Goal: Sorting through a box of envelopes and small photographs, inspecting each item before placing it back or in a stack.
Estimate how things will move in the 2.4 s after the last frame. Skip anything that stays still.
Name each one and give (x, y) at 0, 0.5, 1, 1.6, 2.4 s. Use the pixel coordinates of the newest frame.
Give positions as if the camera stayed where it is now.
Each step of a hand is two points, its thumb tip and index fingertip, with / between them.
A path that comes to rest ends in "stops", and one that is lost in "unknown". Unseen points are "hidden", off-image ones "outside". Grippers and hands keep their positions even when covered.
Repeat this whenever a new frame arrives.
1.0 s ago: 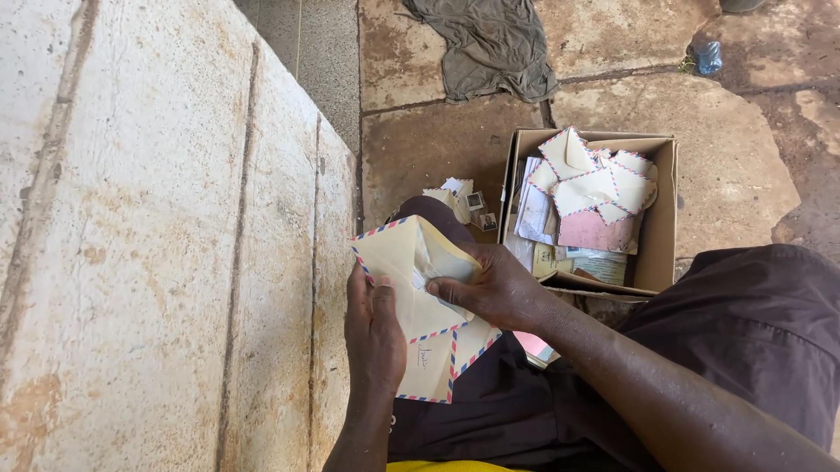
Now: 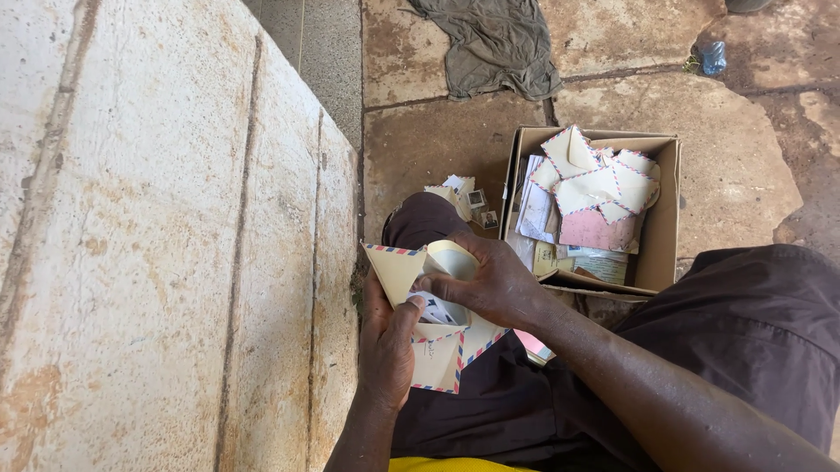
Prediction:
left hand: (412, 307)/(390, 255) (404, 317)/(398, 269) (409, 330)/(396, 279) (415, 328)/(406, 282) (419, 316)/(410, 281)
right hand: (426, 292)/(429, 270) (427, 285)/(434, 269) (424, 288)/(418, 259) (427, 282)/(423, 238) (453, 312)/(459, 307)

